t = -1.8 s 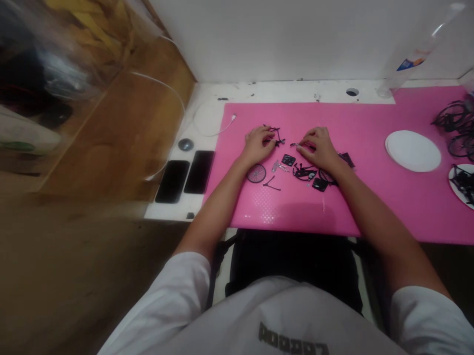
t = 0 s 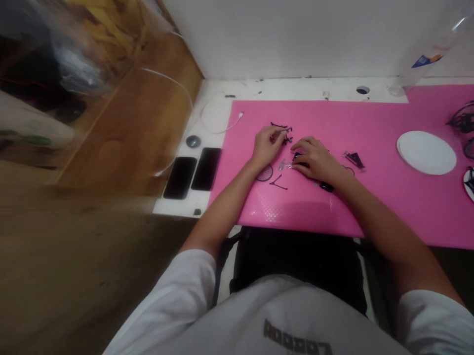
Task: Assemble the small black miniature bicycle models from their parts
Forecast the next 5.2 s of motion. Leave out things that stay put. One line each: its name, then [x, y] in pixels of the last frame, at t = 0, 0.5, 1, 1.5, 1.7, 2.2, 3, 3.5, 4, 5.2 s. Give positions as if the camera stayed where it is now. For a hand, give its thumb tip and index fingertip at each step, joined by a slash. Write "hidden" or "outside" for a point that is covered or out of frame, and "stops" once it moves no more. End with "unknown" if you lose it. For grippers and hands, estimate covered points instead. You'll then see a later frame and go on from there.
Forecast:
miniature crank arm with black pedal: [288, 129] [288, 129] [289, 130] [289, 130] [289, 133] [292, 136] [295, 138] stops
miniature spoked bicycle wheel: [337, 174] [337, 174] [337, 174] [337, 174] [337, 174] [337, 174] [337, 174] [337, 174] [337, 177] [337, 158]
left hand: [288, 130]/[287, 131] [287, 130]/[286, 131] [287, 130]/[286, 133] [287, 130]/[285, 135] [288, 131]/[286, 136] [290, 135]/[288, 139] [293, 138]/[290, 143] stops
right hand: [291, 166]/[291, 167] [297, 156]/[296, 157] [292, 163]/[290, 163] [296, 157]/[291, 157] [302, 147]/[299, 145] [316, 139]/[321, 141] [326, 143]/[333, 144] [331, 176]/[338, 169] [340, 174]/[335, 161] [324, 150]/[326, 149]

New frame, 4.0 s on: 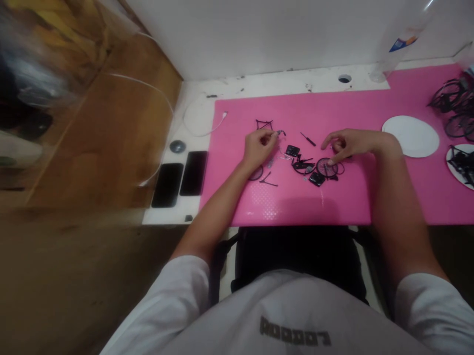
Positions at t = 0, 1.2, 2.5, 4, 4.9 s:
miniature spoked bicycle wheel: [327, 168] [325, 149] stops
black square plastic bicycle part: [293, 151] [293, 151] [321, 135] [327, 136] [327, 136]
right hand: [328, 164]/[323, 153] [311, 142]/[313, 141] [321, 124]/[323, 118] [332, 126]/[333, 128] [331, 128]/[332, 127]

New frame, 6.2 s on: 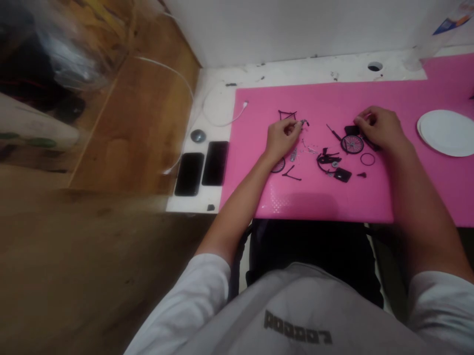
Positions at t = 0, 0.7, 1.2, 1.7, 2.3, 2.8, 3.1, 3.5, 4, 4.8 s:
miniature crank arm with black pedal: [304, 121] [305, 122] [305, 122] [304, 122] [304, 122] [297, 116] [300, 118] [301, 113] [298, 107] [299, 113]
left hand: [303, 121]/[301, 129] [304, 122]/[301, 129] [304, 121]/[301, 129] [301, 121]/[300, 129] [302, 121]/[300, 129] [298, 115]/[295, 122] [298, 117]/[296, 124] [298, 118]/[297, 120] [298, 115]/[297, 114] [299, 116]/[298, 118]
right hand: [357, 122]/[357, 121] [357, 122]/[357, 121] [357, 122]/[357, 121] [357, 122]/[358, 120] [357, 122]/[358, 119] [357, 123]/[357, 121] [358, 122]/[358, 120] [336, 123]/[338, 122] [329, 129]/[327, 129] [311, 146]/[306, 149]

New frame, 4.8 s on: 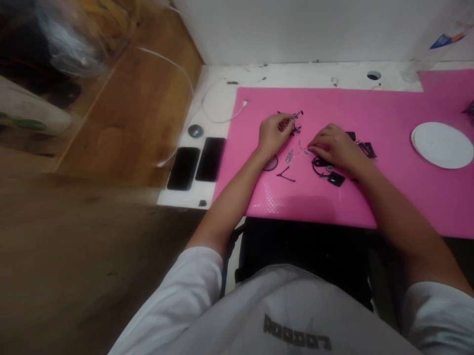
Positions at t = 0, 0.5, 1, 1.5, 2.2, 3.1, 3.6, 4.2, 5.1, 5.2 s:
miniature crank arm with black pedal: [298, 114] [300, 117] [310, 131] [313, 135] [312, 135] [311, 138] [313, 137] [309, 132] [302, 128] [302, 128]
small black-handled screwdriver: hidden hidden hidden hidden hidden hidden hidden [334, 136] [323, 129] [322, 129]
left hand: [297, 117]/[296, 120] [296, 123]/[298, 122] [309, 133]/[308, 133] [314, 137]/[313, 137] [317, 137]/[313, 138] [314, 140]/[311, 141] [316, 139]/[315, 139] [309, 135]/[309, 133] [304, 129]/[302, 131] [304, 129]/[302, 131]
right hand: [308, 148]/[303, 150] [307, 147]/[304, 150] [315, 133]/[312, 131] [319, 131]/[315, 133] [318, 133]/[316, 136] [313, 136]/[315, 138] [316, 134]/[318, 135] [324, 136]/[334, 138] [319, 131]/[319, 132] [319, 132]/[318, 132]

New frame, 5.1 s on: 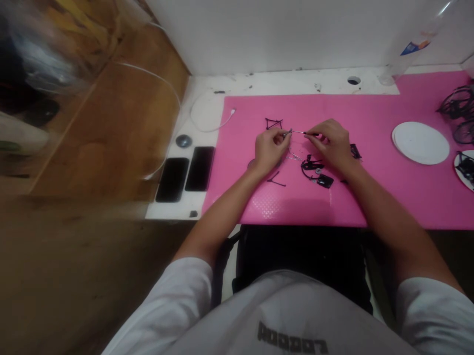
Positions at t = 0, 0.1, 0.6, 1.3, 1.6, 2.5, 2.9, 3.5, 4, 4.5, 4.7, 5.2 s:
miniature crank arm with black pedal: [289, 133] [288, 133] [287, 132] [286, 132] [282, 127] [289, 137] [295, 140] [294, 135] [297, 130] [301, 139] [301, 140] [299, 142]
small black-handled screwdriver: [309, 133] [308, 133] [306, 135] [308, 132] [311, 129] [305, 142] [302, 150] [299, 148] [310, 132] [311, 133] [310, 133] [307, 136]
left hand: [290, 134]/[289, 136] [290, 134]/[289, 136] [291, 134]/[289, 136] [289, 133]/[288, 135] [284, 127]/[281, 131] [290, 138]/[290, 140] [295, 141]/[295, 142] [294, 137]/[293, 139] [296, 128]/[295, 133] [306, 138]/[305, 137] [307, 140]/[306, 139] [304, 143]/[305, 140]
right hand: [305, 135]/[305, 136] [305, 136]/[304, 136] [304, 136]/[301, 138] [306, 134]/[303, 133] [307, 132]/[304, 129] [302, 144]/[298, 143] [297, 150]/[294, 149] [296, 149]/[295, 148] [305, 134]/[304, 136] [306, 134]/[305, 136] [306, 136]/[305, 136] [303, 137]/[304, 139]

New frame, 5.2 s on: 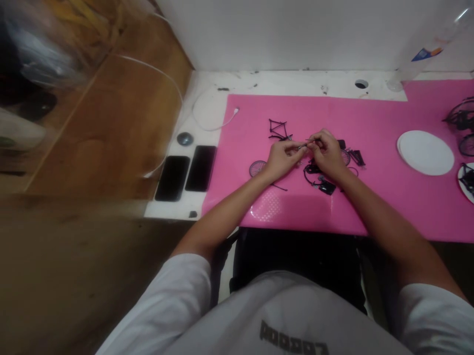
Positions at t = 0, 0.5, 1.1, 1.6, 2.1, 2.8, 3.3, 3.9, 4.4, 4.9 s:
miniature crank arm with black pedal: [303, 147] [304, 147] [305, 145] [310, 140] [308, 145] [310, 137] [320, 115] [326, 119] [316, 117] [319, 123]
small black-handled screwdriver: [312, 141] [315, 142] [314, 141] [320, 135] [317, 142] [321, 135] [333, 112] [339, 115] [329, 114] [331, 121]
left hand: [308, 148]/[309, 145] [307, 149]/[308, 146] [312, 146]/[309, 146] [313, 140]/[312, 138] [315, 145]/[309, 135] [259, 129]/[255, 117] [259, 123]/[255, 111] [259, 121]/[254, 109] [261, 119]/[252, 108] [259, 118]/[250, 111]
right hand: [308, 142]/[308, 143] [309, 143]/[309, 145] [310, 141]/[309, 144] [316, 136]/[315, 137] [314, 140]/[311, 144] [317, 134]/[315, 139] [327, 113]/[325, 117] [331, 117]/[331, 121] [319, 113]/[319, 120] [325, 121]/[324, 126]

